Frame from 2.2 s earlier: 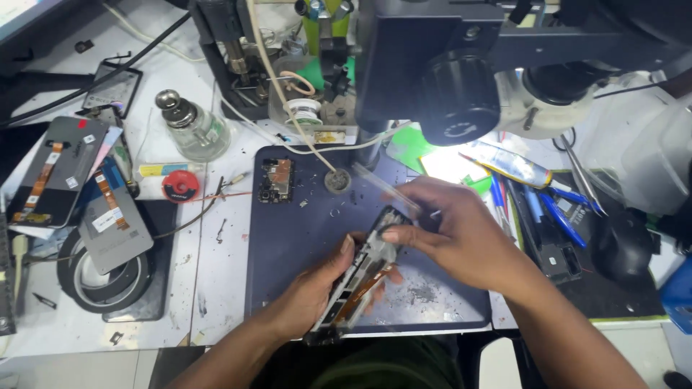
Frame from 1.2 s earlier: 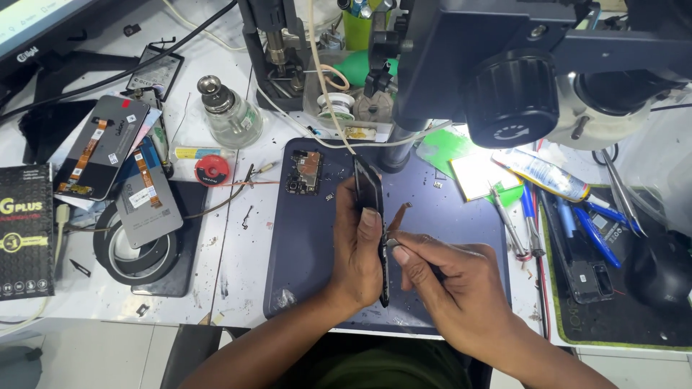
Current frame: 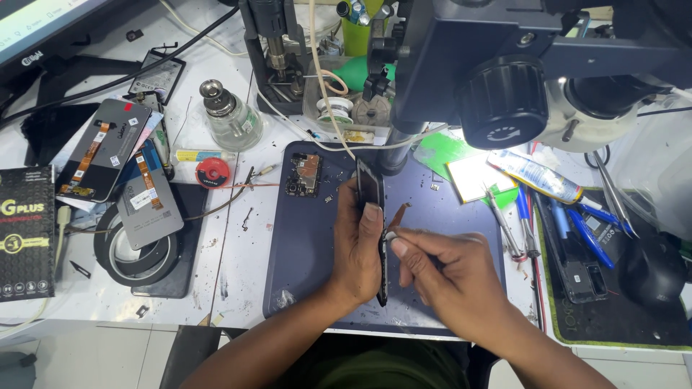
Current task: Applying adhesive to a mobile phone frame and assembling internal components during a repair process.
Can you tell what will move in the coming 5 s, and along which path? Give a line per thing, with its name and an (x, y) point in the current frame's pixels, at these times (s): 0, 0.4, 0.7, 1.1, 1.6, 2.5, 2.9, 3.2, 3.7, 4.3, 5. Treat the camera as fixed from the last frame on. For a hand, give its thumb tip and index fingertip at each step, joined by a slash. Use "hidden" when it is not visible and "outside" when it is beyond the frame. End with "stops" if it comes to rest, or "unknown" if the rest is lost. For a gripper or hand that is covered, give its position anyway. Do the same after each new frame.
phone frame with orange flex cable: (377, 230) (378, 231) (379, 230) (380, 231) (381, 233) (380, 263) (379, 259) (379, 258) (380, 239) (381, 238) (371, 273)
long metal tweezers: (435, 237) (433, 229) (436, 231) (439, 233) (445, 237) hidden hidden hidden (459, 248) (455, 249) (470, 218)
tiny dark phone component: (389, 236) (390, 230) (388, 233) (390, 234) (392, 236) hidden hidden hidden (396, 249) (391, 250) (461, 217)
left hand: (369, 205)/(378, 189) (367, 198)/(380, 195) (371, 201)/(380, 186) (372, 205)/(375, 175) (375, 207)/(384, 188) (401, 207)/(415, 264) (400, 204)/(412, 265) (396, 200)/(405, 253) (372, 218)/(388, 174) (374, 230)/(370, 173) (364, 220)/(388, 239)
right hand: (399, 245)/(377, 241) (397, 237)/(400, 276) (395, 239)/(404, 280) (396, 241)/(399, 275) (399, 243)/(401, 280) (417, 234)/(422, 236) (412, 228)/(417, 231) (409, 226)/(414, 228) (403, 254)/(394, 242) (397, 256)/(390, 245) (468, 226)/(466, 223)

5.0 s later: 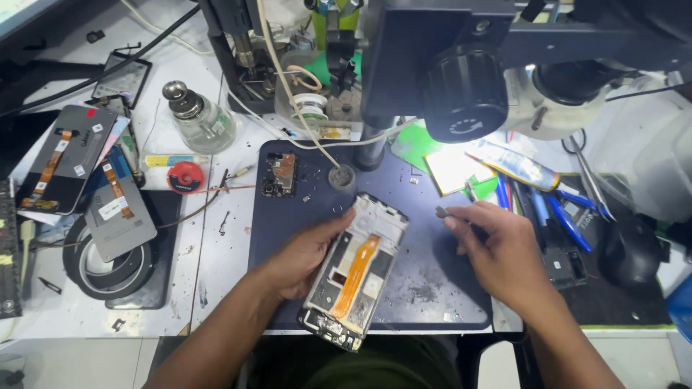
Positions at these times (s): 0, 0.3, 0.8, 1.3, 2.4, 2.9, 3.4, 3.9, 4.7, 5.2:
phone frame with orange flex cable: (355, 272) (356, 253) (384, 238) (376, 272) (383, 280) (364, 257) (372, 264) stops
long metal tweezers: (447, 214) (452, 204) (467, 219) stops
tiny dark phone component: (441, 212) hidden hidden hidden (379, 250) (374, 252) (370, 254) (386, 250) (387, 243) (386, 243)
left hand: (345, 219)/(371, 236) (328, 205)/(362, 212) (323, 219)/(323, 183) (222, 226)/(213, 230) (364, 247)/(366, 245) (336, 259)/(326, 257) (347, 265)/(353, 267) (382, 263)/(391, 269) (375, 261)/(377, 270) (373, 259)/(372, 268)
right hand: (448, 220)/(446, 217) (460, 208)/(455, 194) (432, 254)/(426, 234) (417, 262)/(418, 238) (383, 260)/(382, 253) (363, 283)/(355, 260) (375, 258)/(372, 258) (395, 254)/(388, 247) (391, 242)/(396, 241) (393, 244)/(393, 242)

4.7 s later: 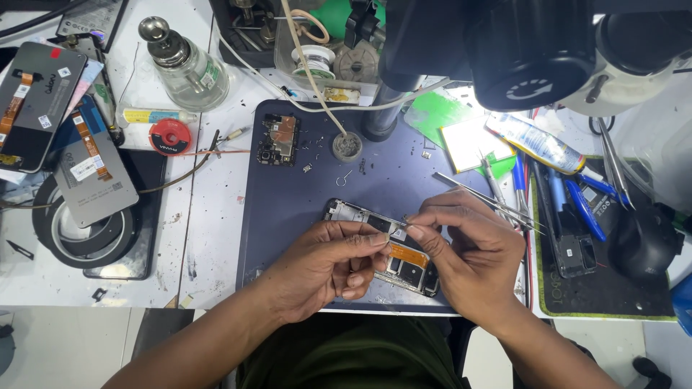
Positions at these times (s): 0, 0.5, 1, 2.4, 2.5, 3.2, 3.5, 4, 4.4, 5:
tiny dark phone component: (400, 225) (399, 224) (410, 225) (412, 226) stops
left hand: (384, 242)/(385, 253) (382, 240)/(379, 249) (407, 240)/(407, 228) (405, 237)/(407, 227) (406, 239)/(407, 228) (404, 241)/(408, 231) (407, 245)/(411, 238) (408, 242)/(415, 241) stops
right hand: (405, 224)/(411, 223) (408, 226)/(407, 224) (417, 221)/(410, 219) (417, 234)/(417, 226) (416, 237)/(417, 228) (420, 244)/(421, 228) (422, 244)/(424, 234) (421, 238)/(419, 225) stops

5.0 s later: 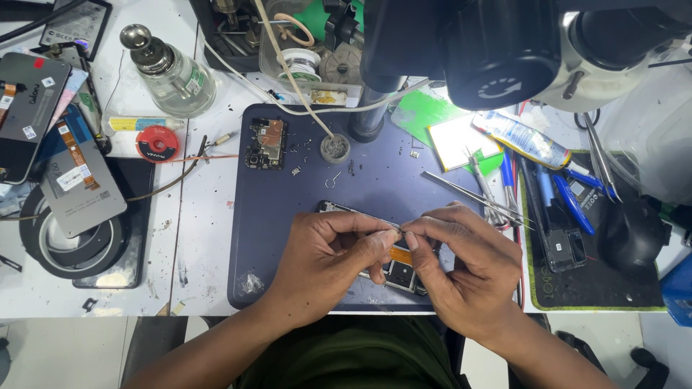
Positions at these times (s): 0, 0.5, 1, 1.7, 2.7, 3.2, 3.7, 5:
tiny dark phone component: (401, 229) (398, 229) (386, 231) (375, 190) (378, 191) (380, 189) (381, 188) (392, 187)
left hand: (393, 236)/(403, 239) (393, 237)/(401, 237) (379, 233)/(385, 239) (371, 197)/(382, 197) (372, 197)/(377, 187) (373, 195)/(378, 189) (375, 194)/(382, 189) (379, 193)/(389, 189)
right hand: (410, 235)/(406, 228) (408, 238)/(405, 224) (431, 232)/(427, 218) outside outside (646, 7)/(677, 12) (642, 82)/(627, 91) (585, 195)/(579, 195)

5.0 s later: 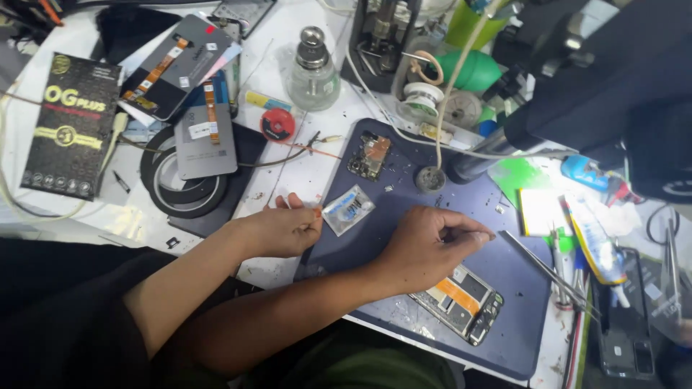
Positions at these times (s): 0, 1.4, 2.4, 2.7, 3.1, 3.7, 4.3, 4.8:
blue-handled flush cutters: hidden (489, 254) (497, 258) (543, 254) (492, 258) (491, 259) (507, 260) (544, 272)
tiny dark phone component: (493, 236) (487, 216) (495, 221) (471, 208) (485, 214) (487, 220) (487, 217) (503, 245)
left hand: (482, 236)/(484, 236) (480, 220)/(488, 215) (485, 224)/(492, 225) (460, 212)/(471, 211) (478, 223)/(486, 217) (480, 227)/(489, 219) (476, 223)/(486, 219) (497, 249)/(504, 246)
right hand: (648, 305)/(641, 303) (477, 254)/(507, 225) (485, 266)/(502, 238) (519, 254)/(544, 236) (480, 257)/(504, 226) (478, 256)/(500, 228) (490, 268)/(498, 238) (506, 250)/(506, 249)

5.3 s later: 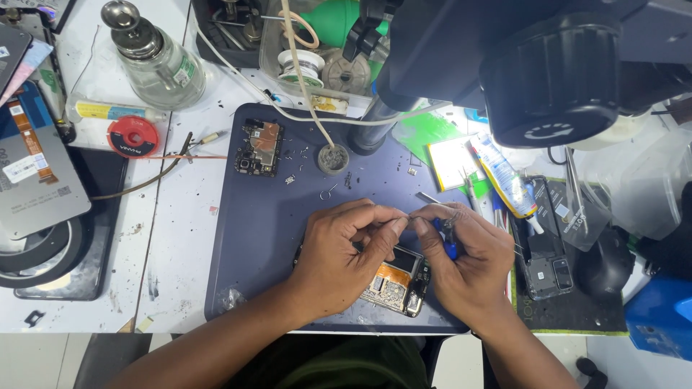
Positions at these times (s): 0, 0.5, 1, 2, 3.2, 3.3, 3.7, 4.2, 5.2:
blue-handled flush cutters: (449, 240) (441, 241) (429, 240) (420, 238) (421, 238) (420, 238) (423, 240) (426, 242) (420, 240)
left hand: (399, 223)/(409, 221) (391, 214)/(407, 211) (393, 214)/(408, 213) (396, 222)/(407, 206) (396, 224)/(408, 213) stops
right hand: (415, 220)/(414, 222) (422, 228)/(421, 203) (407, 224)/(420, 203) (411, 221)/(419, 202) (410, 224)/(416, 199) (411, 224)/(416, 199) (415, 231)/(414, 207) (409, 225)/(418, 196) (416, 226)/(418, 200)

